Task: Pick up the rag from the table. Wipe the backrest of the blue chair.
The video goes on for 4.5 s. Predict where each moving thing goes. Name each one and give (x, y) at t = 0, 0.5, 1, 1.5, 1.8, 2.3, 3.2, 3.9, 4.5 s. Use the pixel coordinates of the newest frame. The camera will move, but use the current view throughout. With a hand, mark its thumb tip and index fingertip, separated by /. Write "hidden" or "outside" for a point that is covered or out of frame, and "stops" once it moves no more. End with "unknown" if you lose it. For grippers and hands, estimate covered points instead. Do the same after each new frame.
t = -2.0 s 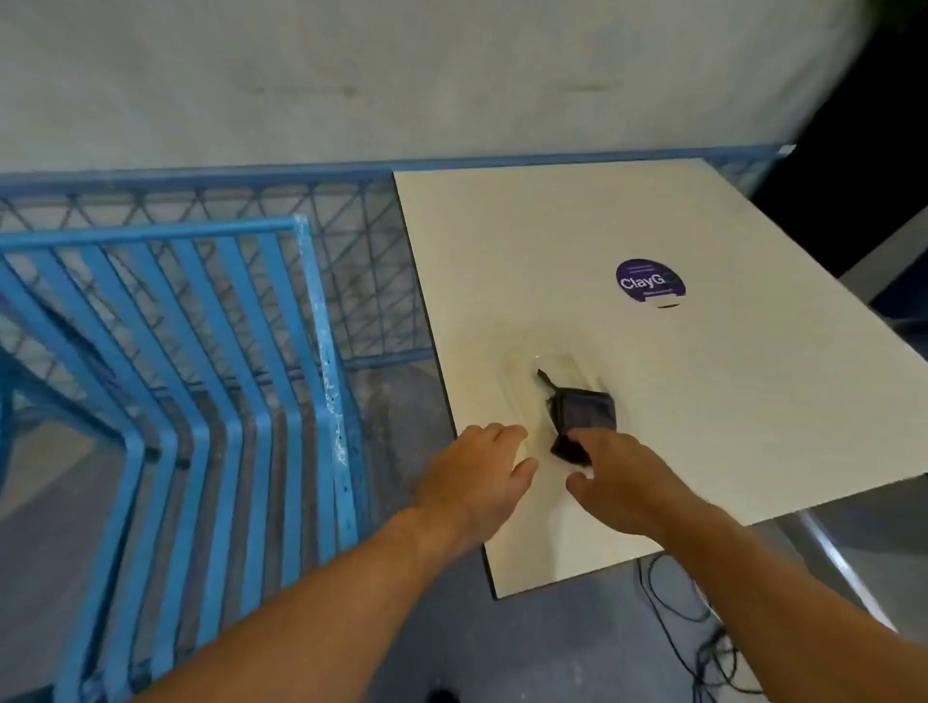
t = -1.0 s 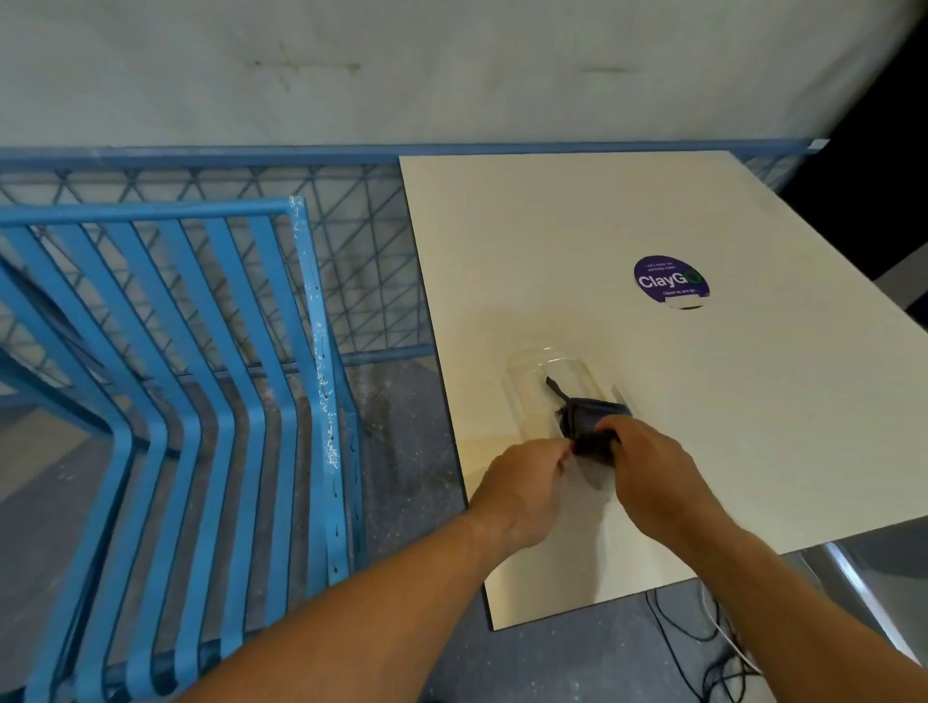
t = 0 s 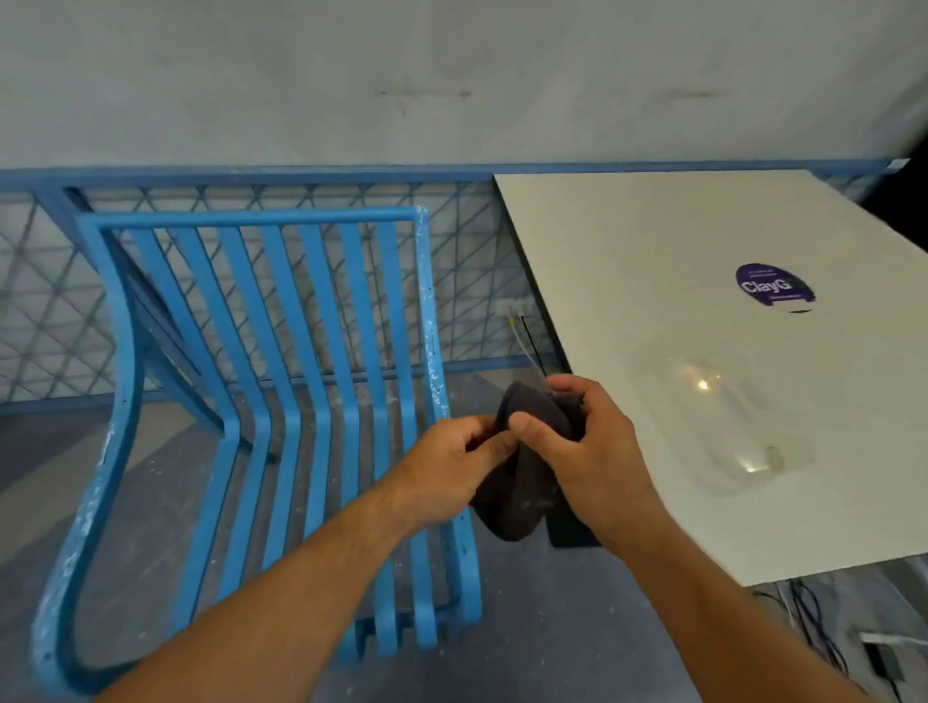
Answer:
dark gray rag: (522, 464) (471, 505) (496, 510) (457, 575) (453, 516) (453, 510) (457, 543) (453, 525) (458, 535)
left hand: (521, 427)/(532, 437) (464, 476)/(466, 474) (419, 500)/(425, 493) (434, 515)/(461, 529) (428, 520)/(457, 530) (428, 520)/(460, 540) (425, 551)/(415, 535) (439, 559)/(405, 517) (442, 585)/(398, 546)
right hand: (514, 420)/(541, 384) (457, 503)/(456, 491) (501, 520)/(498, 491) (446, 598)/(465, 545) (446, 537)/(456, 489) (446, 525)/(452, 485) (449, 567)/(457, 518) (442, 542)/(453, 498) (448, 553)/(458, 506)

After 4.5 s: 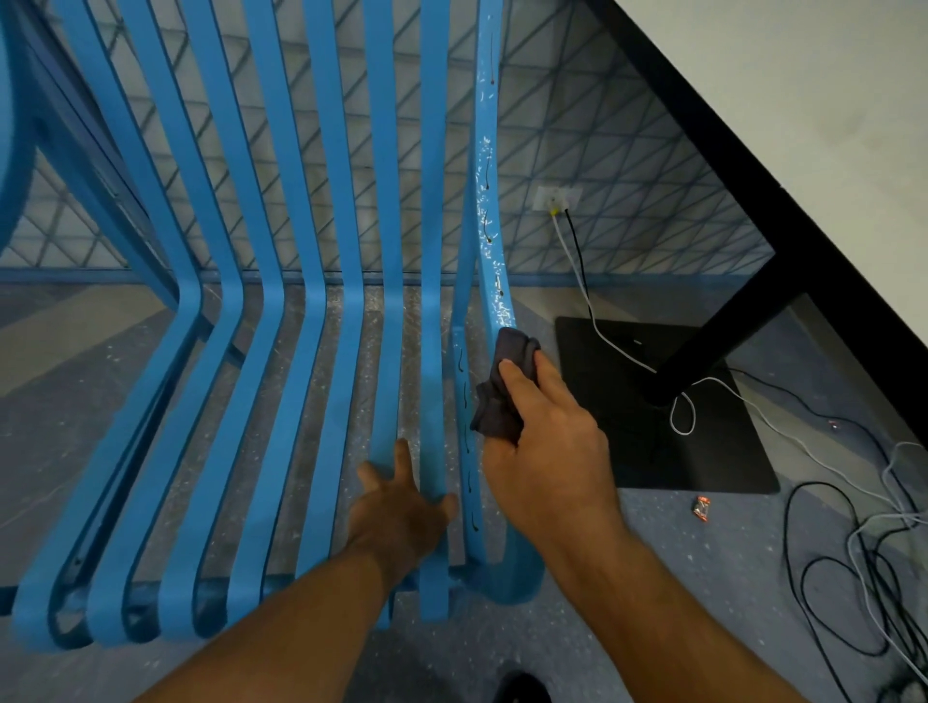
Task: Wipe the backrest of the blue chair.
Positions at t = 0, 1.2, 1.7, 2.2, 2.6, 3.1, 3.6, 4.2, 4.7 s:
dark gray rag: (503, 381) (500, 345) (542, 282) (484, 365) (496, 300) (490, 263) (485, 253) (486, 270) (490, 195)
left hand: (458, 487)/(399, 433) (455, 487)/(442, 433) (454, 487)/(442, 430) (457, 488)/(442, 431) (457, 487)/(442, 431) (455, 488)/(441, 430) (456, 486)/(442, 428) (452, 332)/(467, 341) (536, 335)/(497, 277)
right hand: (484, 410)/(502, 346) (473, 396)/(478, 318) (516, 307)/(532, 302) (465, 401)/(498, 317) (482, 322)/(513, 314) (486, 284)/(505, 283) (472, 273)/(508, 246) (479, 289)/(499, 238) (476, 216)/(507, 169)

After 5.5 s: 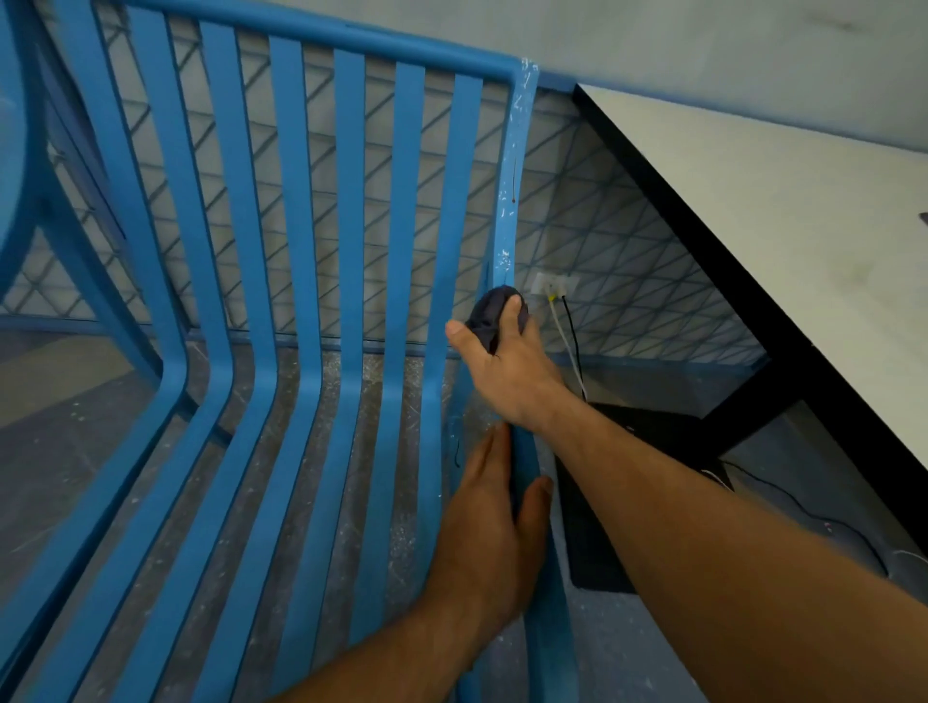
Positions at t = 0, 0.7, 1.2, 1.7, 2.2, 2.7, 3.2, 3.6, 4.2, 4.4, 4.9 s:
dark gray rag: (494, 315) (520, 387) (528, 388) (523, 372) (518, 337) (516, 280) (520, 334) (521, 321) (519, 273) (530, 190) (519, 325)
left hand: (549, 468)/(515, 399) (547, 471)/(547, 430) (549, 470)/(548, 435) (551, 468)/(551, 439) (541, 429)/(541, 415) (535, 441)/(507, 409) (520, 443)/(504, 398) (520, 420)/(516, 422) (521, 427)/(528, 435) (530, 439)/(503, 403) (519, 424)/(528, 442)
right hand: (457, 321)/(516, 291) (508, 388)/(497, 405) (516, 393)/(513, 397) (509, 378)/(505, 385) (505, 339)/(503, 348) (509, 277)/(505, 295) (510, 331)/(505, 345) (510, 324)/(506, 329) (512, 275)/(518, 273) (521, 189)/(529, 192) (510, 327)/(509, 332)

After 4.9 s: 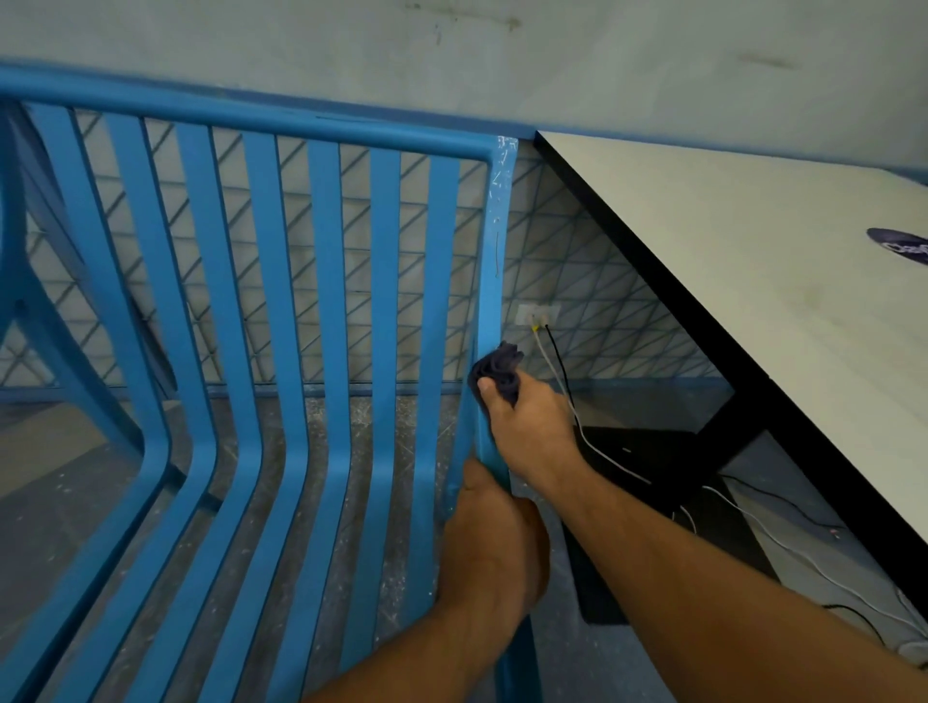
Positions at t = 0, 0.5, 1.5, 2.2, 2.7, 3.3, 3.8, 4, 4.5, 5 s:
dark gray rag: (497, 371) (521, 353) (542, 291) (536, 330) (541, 304) (543, 301) (543, 235) (530, 265) (532, 150) (493, 155)
blue slatted metal chair: (267, 458) (262, 501) (263, 496) (264, 495) (266, 494) (267, 489) (266, 487) stops
left hand: (504, 472)/(516, 489) (501, 582)/(474, 538) (484, 485)/(491, 502) (498, 484)/(511, 503) (514, 486)/(520, 504) (514, 481)/(516, 494) (516, 480)/(514, 493) (513, 479)/(514, 491) (524, 475)/(491, 457) (523, 475)/(491, 457)
right hand: (488, 375)/(489, 378) (510, 353)/(507, 353) (532, 286)/(525, 296) (522, 326)/(520, 327) (527, 303)/(525, 306) (524, 306)/(520, 313) (527, 230)/(533, 227) (509, 277)/(547, 232) (522, 120)/(544, 179) (470, 125)/(517, 170)

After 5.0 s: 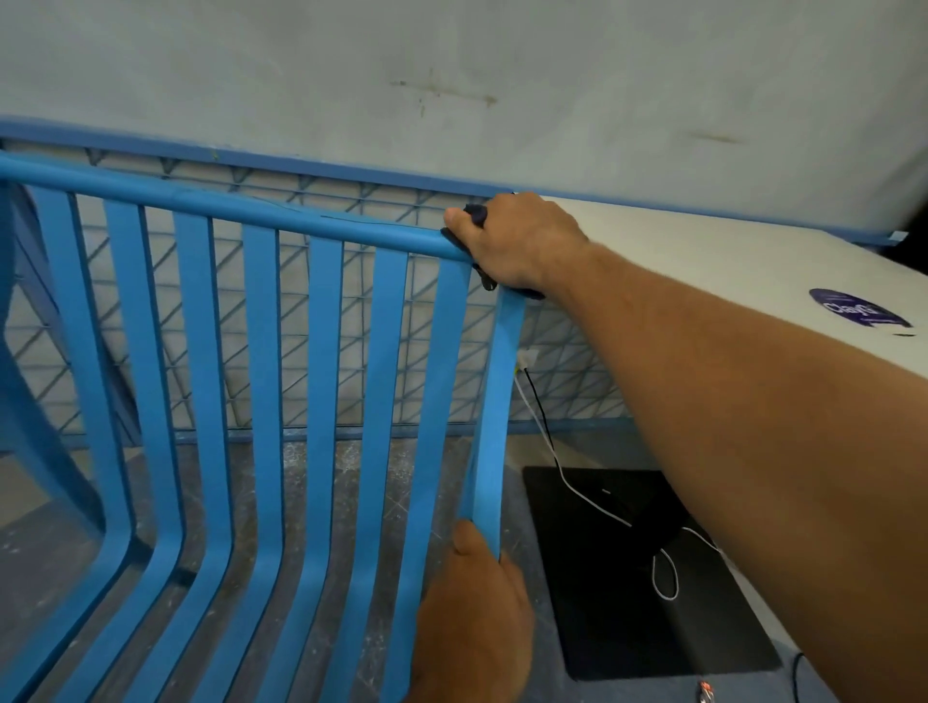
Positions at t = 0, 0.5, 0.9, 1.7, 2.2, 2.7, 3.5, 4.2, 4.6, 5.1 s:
dark gray rag: (474, 232) (458, 215) (492, 243) (521, 327) (519, 325) (522, 303) (558, 309) (520, 541) (494, 548) (429, 591)
blue slatted metal chair: (241, 548) (237, 546) (237, 548) (238, 549) (241, 551) (245, 549) (270, 545) (245, 643) (245, 634) (189, 606)
left hand: (505, 535)/(473, 516) (500, 533)/(470, 513) (504, 535)/(474, 518) (495, 540)/(478, 532) (497, 538)/(488, 538) (503, 624)/(501, 610) (530, 577)/(520, 559) outside outside outside
right hand: (453, 206)/(496, 245) (437, 207)/(466, 238) (472, 246)/(478, 230) (515, 323)/(503, 329) (515, 314)/(504, 329) (509, 274)/(503, 298) (544, 279)/(537, 307) (486, 515)/(477, 544) (468, 518)/(456, 547) (407, 570)/(409, 572)

